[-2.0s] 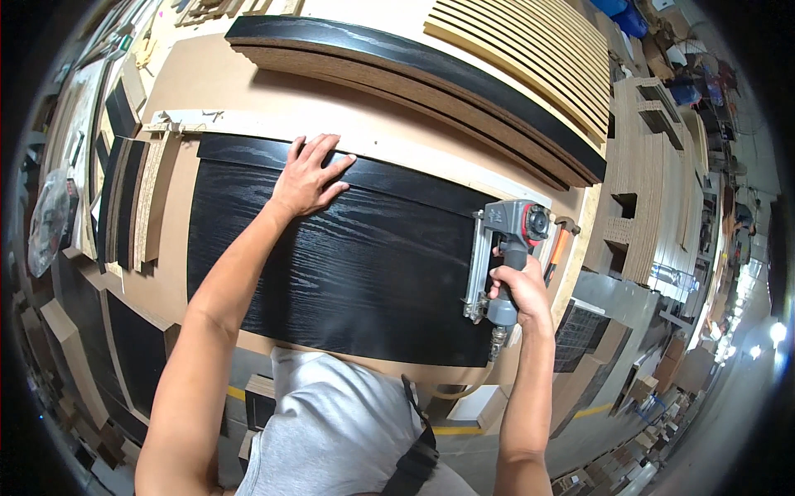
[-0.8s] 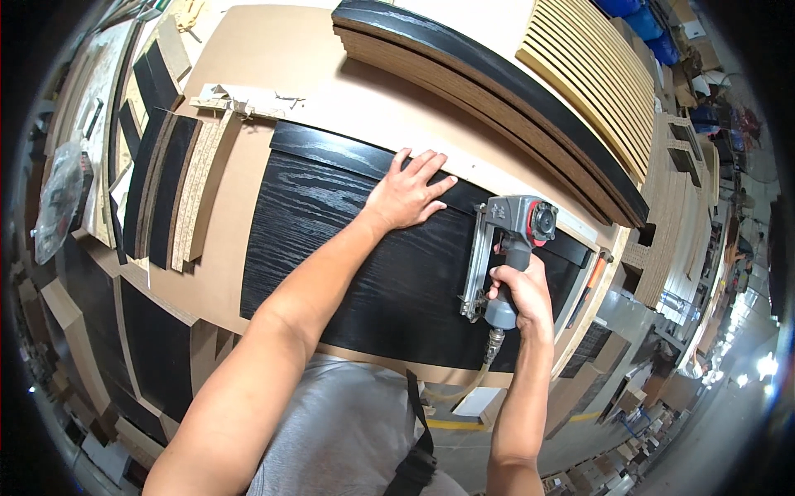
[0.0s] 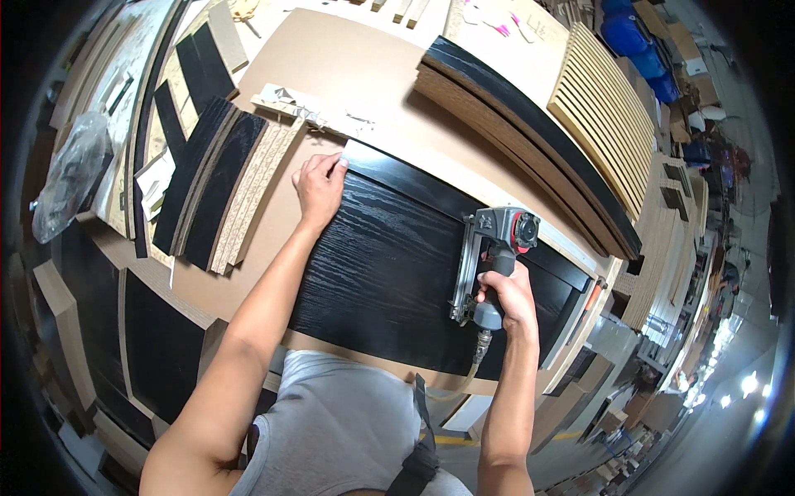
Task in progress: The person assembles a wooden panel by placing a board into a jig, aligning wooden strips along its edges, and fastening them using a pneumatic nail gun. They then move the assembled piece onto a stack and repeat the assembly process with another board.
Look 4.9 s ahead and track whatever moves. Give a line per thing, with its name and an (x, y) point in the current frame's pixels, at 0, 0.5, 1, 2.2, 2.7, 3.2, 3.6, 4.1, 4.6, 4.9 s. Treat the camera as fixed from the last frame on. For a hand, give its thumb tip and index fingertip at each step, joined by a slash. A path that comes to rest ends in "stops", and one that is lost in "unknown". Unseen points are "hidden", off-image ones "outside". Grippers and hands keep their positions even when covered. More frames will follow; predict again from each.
gray and red pneumatic nail gun: (496, 258) (478, 245) (435, 218) (487, 342) (508, 395) (512, 411) (553, 390) (555, 366) (558, 373) (553, 375)
large black wood-grain panel: (416, 267) (416, 267) (416, 267) (428, 264) (427, 273) (432, 277) (431, 271) stops
left hand: (344, 165)/(339, 155) (348, 164)/(345, 157) (352, 166)/(349, 157) (350, 165)/(339, 154) (346, 186)/(345, 155) (335, 179)/(326, 148) (314, 263)/(278, 240) (330, 244)/(295, 219) (319, 248)/(294, 218) (328, 251)/(300, 220)
right hand: (484, 278)/(482, 265) (470, 266)/(468, 253) (426, 244)/(424, 231) (472, 356)/(477, 346) (497, 402)/(503, 396) (501, 412)/(507, 409) (534, 398)/(541, 393) (538, 372)/(560, 369) (534, 378)/(541, 381) (514, 374)/(507, 372)

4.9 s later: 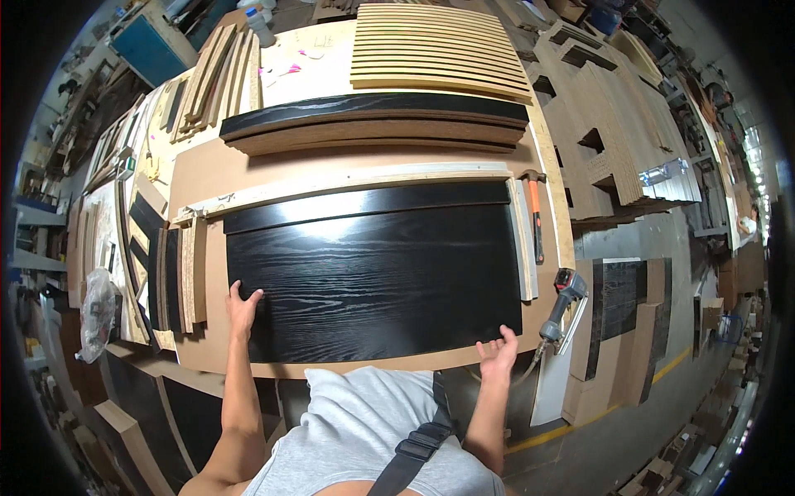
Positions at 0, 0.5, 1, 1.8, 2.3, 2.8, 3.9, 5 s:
gray and red pneumatic nail gun: (564, 304) (564, 304) (564, 304) (564, 304) (564, 304) (564, 304) (560, 299) (533, 221)
short black wooden strip: (154, 278) (154, 278) (154, 278) (160, 262) (210, 276) (327, 287) (502, 257) (505, 253)
short scuffed black wooden strip: hidden hidden hidden (167, 262) (221, 276) (260, 301) stops
left hand: (258, 293)/(236, 281) (261, 285)/(240, 274) (267, 285)/(247, 276) (171, 283)/(152, 273) (220, 301)/(199, 284) (321, 316)/(300, 293) (500, 293)/(500, 255) (508, 295)/(507, 257)
right hand: (501, 327)/(507, 331) (526, 318)/(513, 313) (485, 323)/(468, 312) (433, 343)/(441, 328) (417, 349)/(427, 331) (489, 359)/(497, 342) (544, 316)/(571, 308) (536, 246)/(528, 230)

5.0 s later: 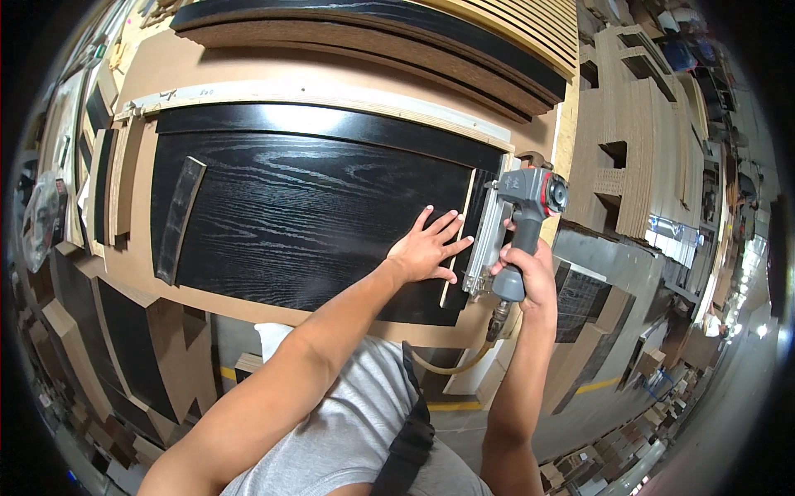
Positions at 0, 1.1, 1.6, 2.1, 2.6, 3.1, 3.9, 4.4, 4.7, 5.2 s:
gray and red pneumatic nail gun: (517, 223) (497, 274) (492, 280) (473, 344) (464, 342) (427, 375) (299, 330) (225, 308) (213, 293) (211, 278)
left hand: (454, 282)/(469, 239) (454, 280)/(463, 214) (454, 278)/(462, 214) (453, 275)/(462, 213) (454, 276)/(463, 211) (437, 257)/(448, 214) (207, 227)/(192, 204) (178, 212)/(171, 190) (174, 188)/(166, 169) (180, 172)/(175, 154)
right hand: (507, 252)/(506, 226) (483, 306)/(484, 274) (473, 312)/(478, 283) (452, 370)/(461, 340) (445, 369)/(453, 338) (405, 393)/(414, 371) (292, 353)/(299, 341) (227, 335)/(231, 317) (216, 324)/(220, 302) (215, 313)/(220, 291)

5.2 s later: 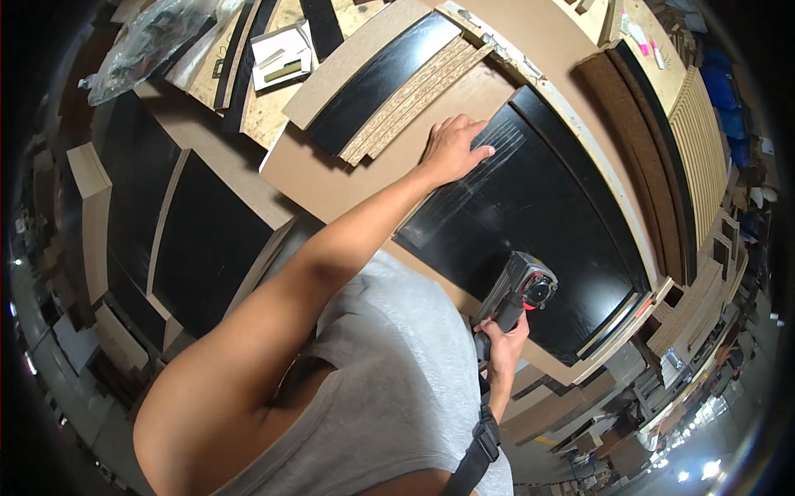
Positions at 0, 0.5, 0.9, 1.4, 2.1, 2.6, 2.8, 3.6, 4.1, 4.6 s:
gray and red pneumatic nail gun: (515, 298) (510, 291) (513, 291) (517, 295) (523, 301) (523, 301) (523, 302) (526, 304) (537, 282) (553, 185)
short scuffed black wooden strip: (457, 180) (455, 178) (453, 177) (445, 197) (457, 201) (455, 180) (463, 174) (470, 176) (474, 174) (474, 170)
left hand: (488, 151)/(484, 124) (484, 151)/(479, 123) (480, 150)/(478, 124) (453, 212)/(483, 195) (471, 191)/(471, 150) (497, 163)/(491, 111) (501, 151)/(494, 106) (502, 130)/(499, 112) stops
right hand: (486, 321)/(499, 303) (483, 316)/(495, 295) (484, 314)/(497, 298) (491, 315)/(502, 304) (499, 315)/(508, 302) (499, 317)/(509, 304) (497, 318)/(507, 305) (498, 325)/(514, 298) (524, 289)/(531, 283) (545, 193)/(544, 181)

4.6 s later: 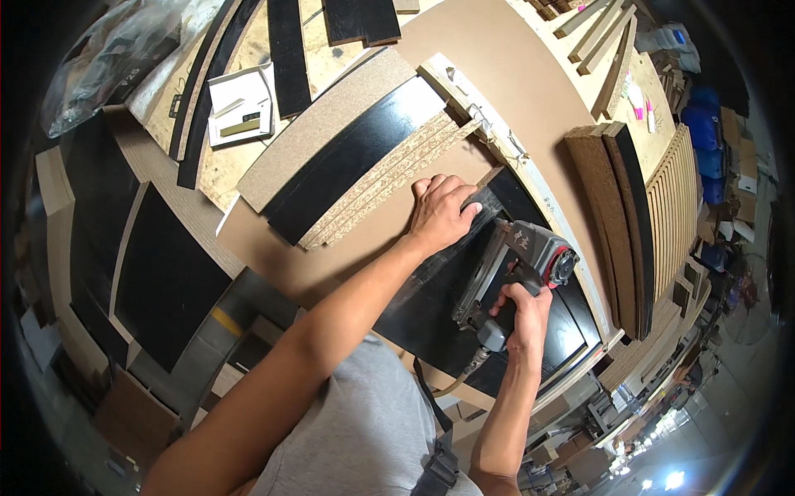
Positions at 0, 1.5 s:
gray and red pneumatic nail gun: (515, 278) (517, 259)

